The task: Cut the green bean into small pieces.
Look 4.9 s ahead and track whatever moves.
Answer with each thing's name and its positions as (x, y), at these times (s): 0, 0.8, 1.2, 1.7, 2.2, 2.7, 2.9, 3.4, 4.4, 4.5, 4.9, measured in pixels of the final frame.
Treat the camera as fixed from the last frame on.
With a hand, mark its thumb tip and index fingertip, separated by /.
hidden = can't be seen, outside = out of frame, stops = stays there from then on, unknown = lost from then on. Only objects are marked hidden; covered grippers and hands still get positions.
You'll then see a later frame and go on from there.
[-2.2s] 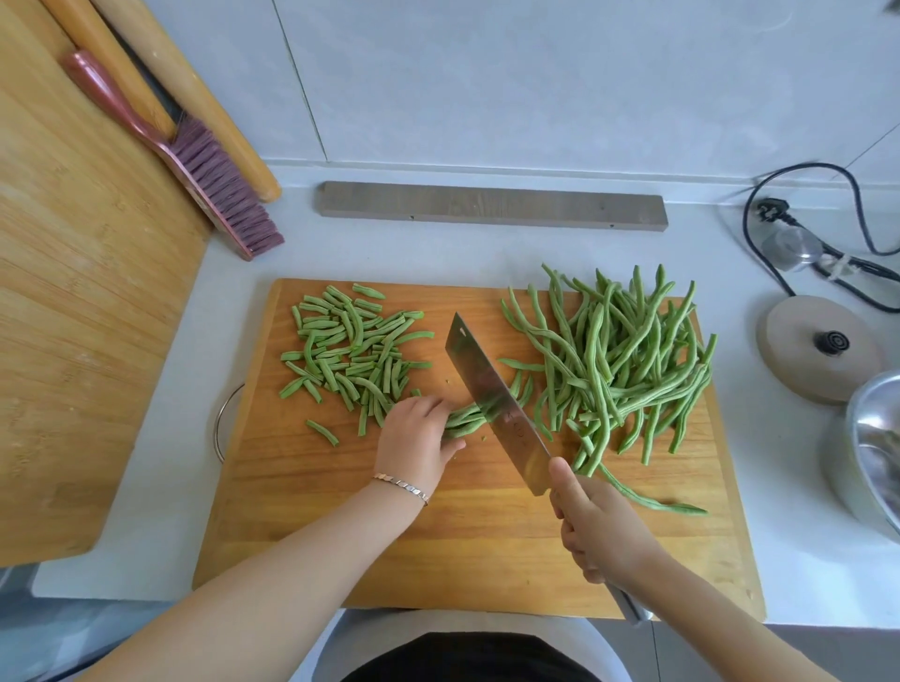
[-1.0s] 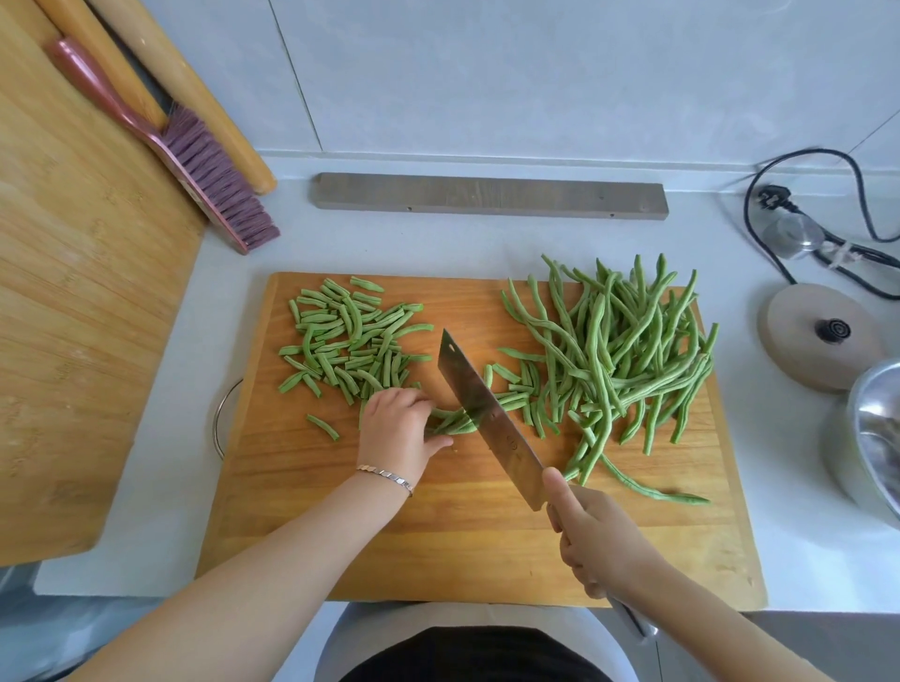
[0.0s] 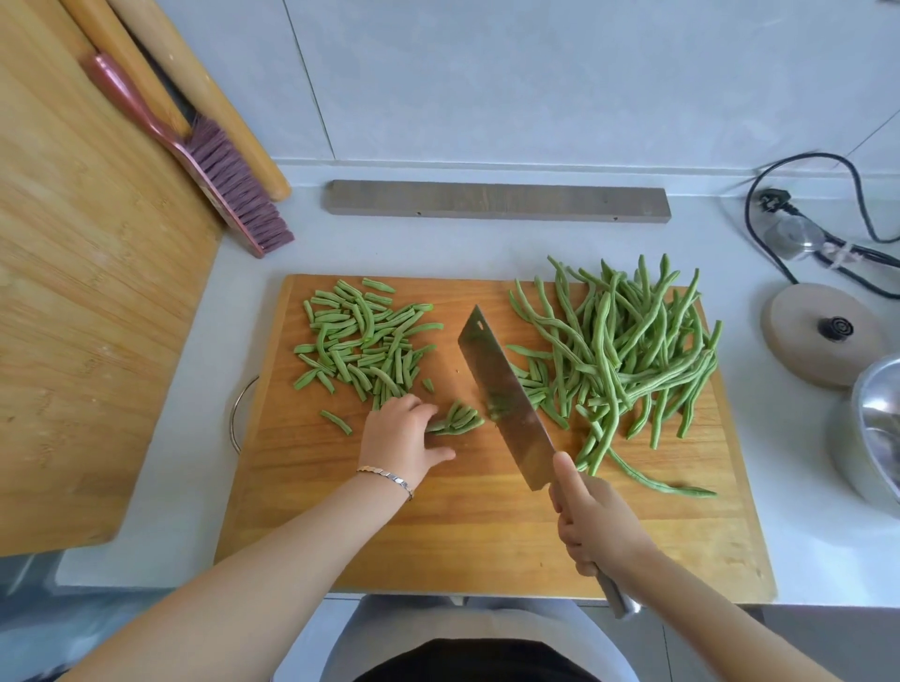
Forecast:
steel cleaver: (523, 429) (508, 477) (517, 480) (528, 477) (518, 474) (532, 424) (569, 374) (595, 348) (601, 335) (602, 334) (682, 293)
bunch of green beans: (450, 420) (445, 426) (455, 432) (467, 421) (465, 422) (427, 414) hidden hidden hidden hidden hidden
left hand: (457, 440)/(439, 397) (438, 429)/(433, 427) (454, 429)/(448, 423) (466, 418)/(461, 412) (462, 424)/(457, 420) (425, 428)/(416, 416) (493, 425)/(494, 387) (456, 401)/(460, 380) (444, 340)/(452, 324) (449, 335)/(449, 319) (524, 377)/(599, 352)
right hand: (550, 449)/(564, 509) (538, 499)/(560, 557) (545, 503)/(568, 562) (554, 501)/(566, 565) (539, 497)/(556, 554) (562, 450)/(572, 508) (595, 395)/(597, 458) (620, 371)/(623, 429) (624, 356)/(625, 419) (627, 357)/(628, 417) (713, 327)/(699, 392)

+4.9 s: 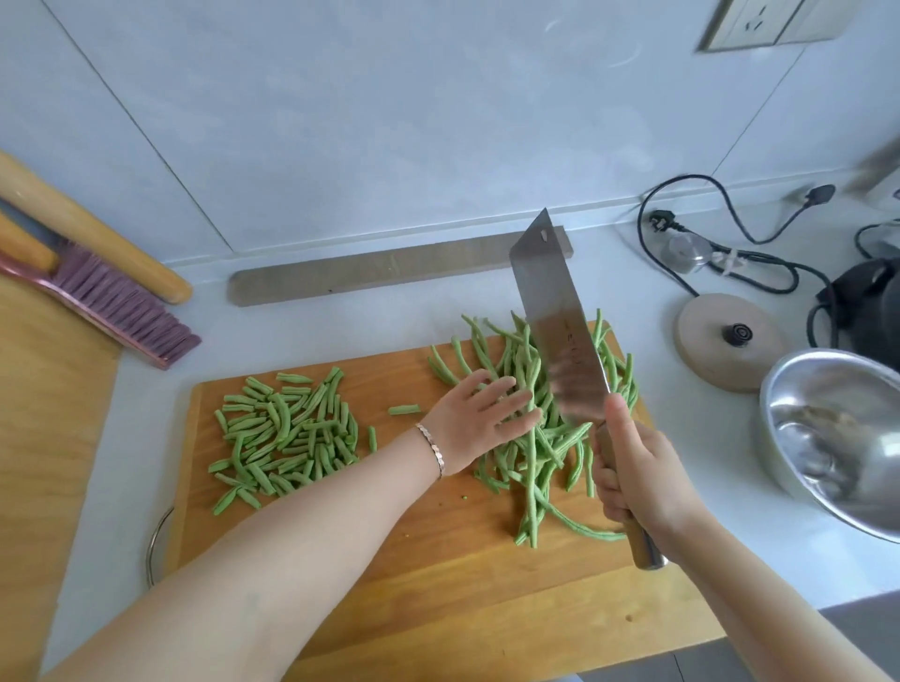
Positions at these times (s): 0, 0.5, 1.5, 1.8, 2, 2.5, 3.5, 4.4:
steel cleaver: (572, 357) (611, 349) (592, 351) (536, 334) (486, 317) (543, 348) (482, 355) (456, 399)
bunch of green beans: hidden (537, 430) (470, 422) (417, 444) (396, 442) (327, 516) (329, 509) (367, 546)
long curved green bean: hidden hidden hidden hidden hidden (448, 428) (463, 420) (425, 506)
left hand: (458, 441)/(523, 406) (473, 443)/(505, 422) (466, 420)/(497, 385) (425, 468)/(436, 421) (427, 460)/(437, 413) (370, 507)/(374, 480) (368, 471)/(353, 470) (433, 513)/(432, 491)
right hand: (604, 390)/(607, 454) (641, 377)/(638, 436) (614, 386)/(626, 441) (504, 451)/(528, 432) (472, 433)/(499, 421) (519, 427)/(540, 400) (429, 441)/(459, 431) (410, 470)/(442, 471)

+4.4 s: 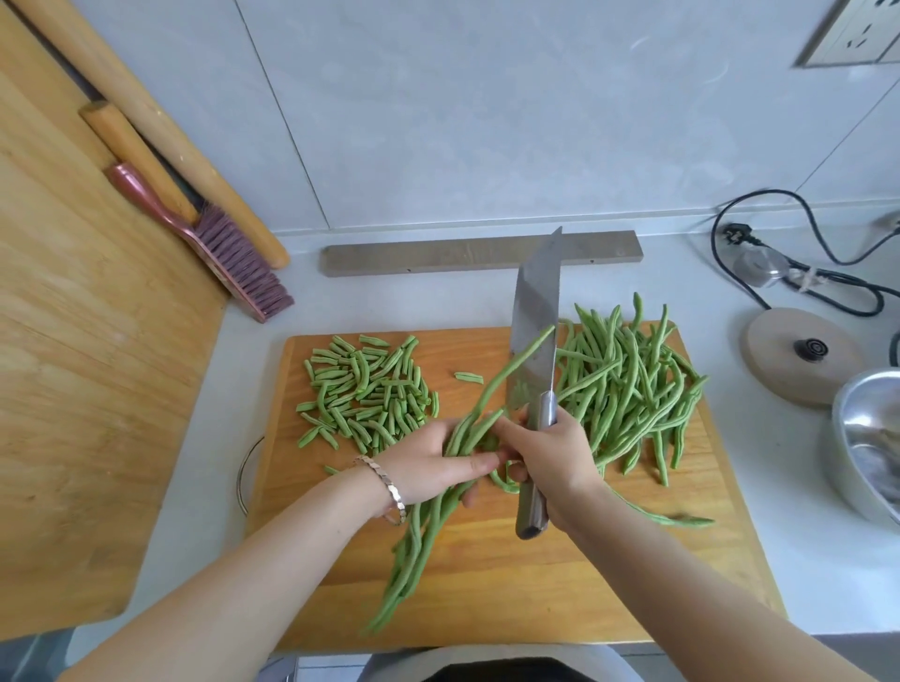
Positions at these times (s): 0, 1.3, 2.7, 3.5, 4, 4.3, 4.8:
steel cleaver: (534, 360) (543, 453) (554, 431) (556, 434) (548, 449) (547, 462) (537, 477)
bunch of green beans: (447, 475) (361, 504) (403, 502) (401, 508) (410, 509) (416, 502) (427, 486)
left hand: (508, 454)/(507, 437) (396, 505)/(405, 475) (455, 477)/(466, 467) (372, 469)/(393, 446) (446, 539)/(423, 456) (448, 559)/(422, 504) (464, 520)/(443, 462)
right hand: (487, 419)/(516, 423) (550, 475)/(573, 513) (560, 464)/(584, 501) (565, 469)/(588, 506) (554, 481)/(577, 519) (554, 499)/(580, 536) (546, 520)/(578, 555)

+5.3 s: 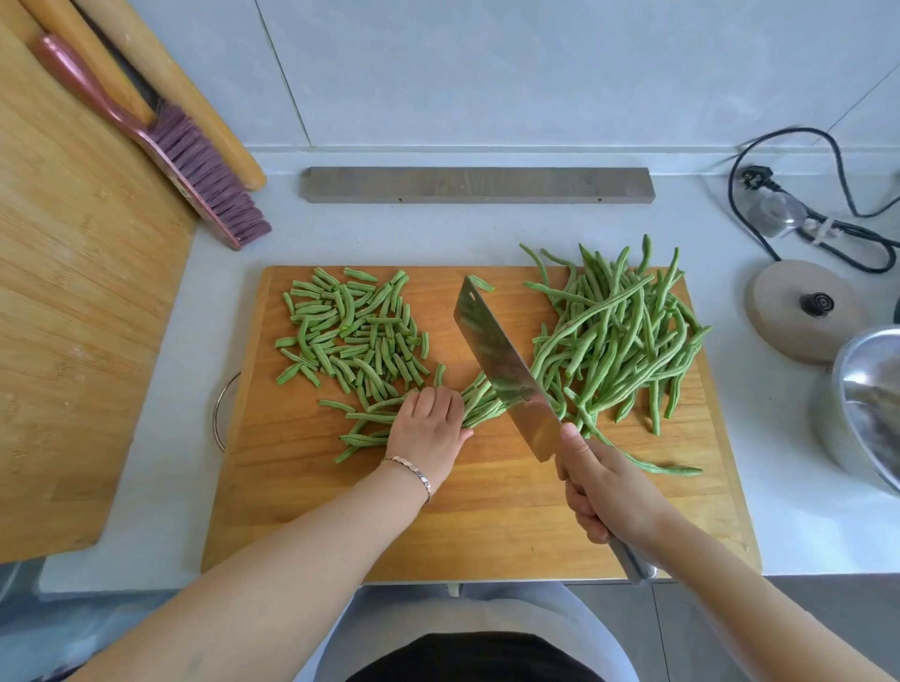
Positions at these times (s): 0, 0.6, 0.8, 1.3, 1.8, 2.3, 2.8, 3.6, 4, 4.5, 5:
steel cleaver: (526, 402) (512, 417) (505, 410) (515, 423) (529, 433) (509, 427) (542, 403) (517, 452) (516, 437) (524, 481) (512, 481)
bunch of green beans: (422, 418) (416, 419) (415, 419) (428, 421) (436, 414) (431, 412) (434, 415) (455, 415) (455, 420) (444, 436) (447, 445)
left hand: (465, 442)/(444, 404) (466, 446)/(450, 410) (462, 442)/(446, 410) (460, 447)/(421, 379) (465, 462)/(442, 420) (465, 460)/(445, 424) (488, 435)/(459, 386) (455, 486)/(426, 443) (464, 462)/(430, 420) (464, 451)/(423, 405) (465, 455)/(436, 416)
right hand: (556, 420)/(564, 478) (535, 435)/(556, 494) (525, 433)/(540, 486) (546, 441)/(569, 499) (558, 450)/(582, 512) (528, 451)/(547, 502) (575, 425)/(597, 483) (537, 465)/(557, 528) (543, 464)/(559, 521) (552, 499)/(588, 557) (536, 500)/(573, 557)

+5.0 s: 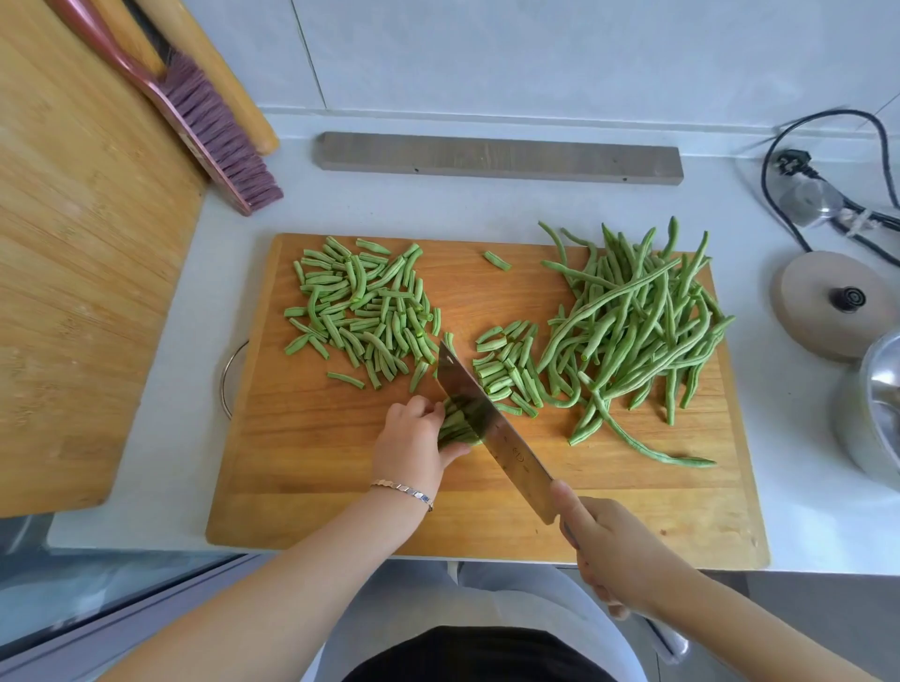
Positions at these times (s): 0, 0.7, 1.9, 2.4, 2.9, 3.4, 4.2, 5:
steel cleaver: (520, 461) (515, 441) (458, 455) (448, 457) (411, 475) (383, 441) (553, 327) (605, 289)
bunch of green beans: (454, 423) (443, 425) (422, 437) (410, 446) (391, 446) (371, 455) hidden hidden
left hand: (472, 434)/(444, 394) (461, 439)/(426, 386) (426, 449)/(410, 433) (390, 466)/(386, 471) (380, 467)/(375, 471) (364, 463)/(358, 470) (394, 373)/(420, 332) (471, 386)/(488, 359)
right hand: (545, 482)/(580, 541) (542, 468)/(569, 521) (484, 481)/(521, 525) (482, 478)/(522, 524) (438, 492)/(484, 531) (413, 453)/(446, 496) (579, 355)/(593, 410) (628, 317)/(631, 381)

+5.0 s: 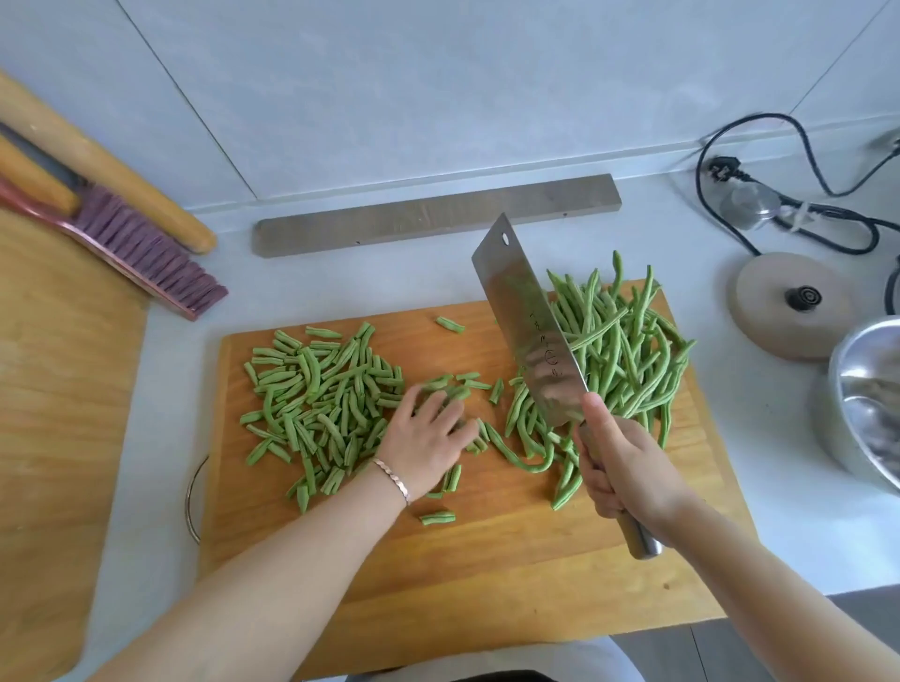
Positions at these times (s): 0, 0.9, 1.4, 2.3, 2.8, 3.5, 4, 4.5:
steel cleaver: (550, 363) (548, 352) (549, 355) (608, 332) (708, 344) (709, 331) (663, 339) (536, 440)
bunch of green beans: hidden hidden hidden hidden (561, 353) (557, 347) (482, 404) (432, 521)
left hand: (447, 458)/(459, 427) (486, 457)/(476, 428) (416, 393)/(424, 372) (482, 426)/(472, 410) (576, 375)/(541, 344) (586, 349)/(570, 364) (491, 438)/(496, 422) (433, 563)/(430, 492)
right hand: (577, 393)/(594, 455) (574, 381)/(588, 440) (575, 382)/(590, 443) (636, 368)/(642, 431) (733, 373)/(751, 445) (734, 362)/(752, 436) (691, 375)/(711, 445) (565, 468)/(597, 528)

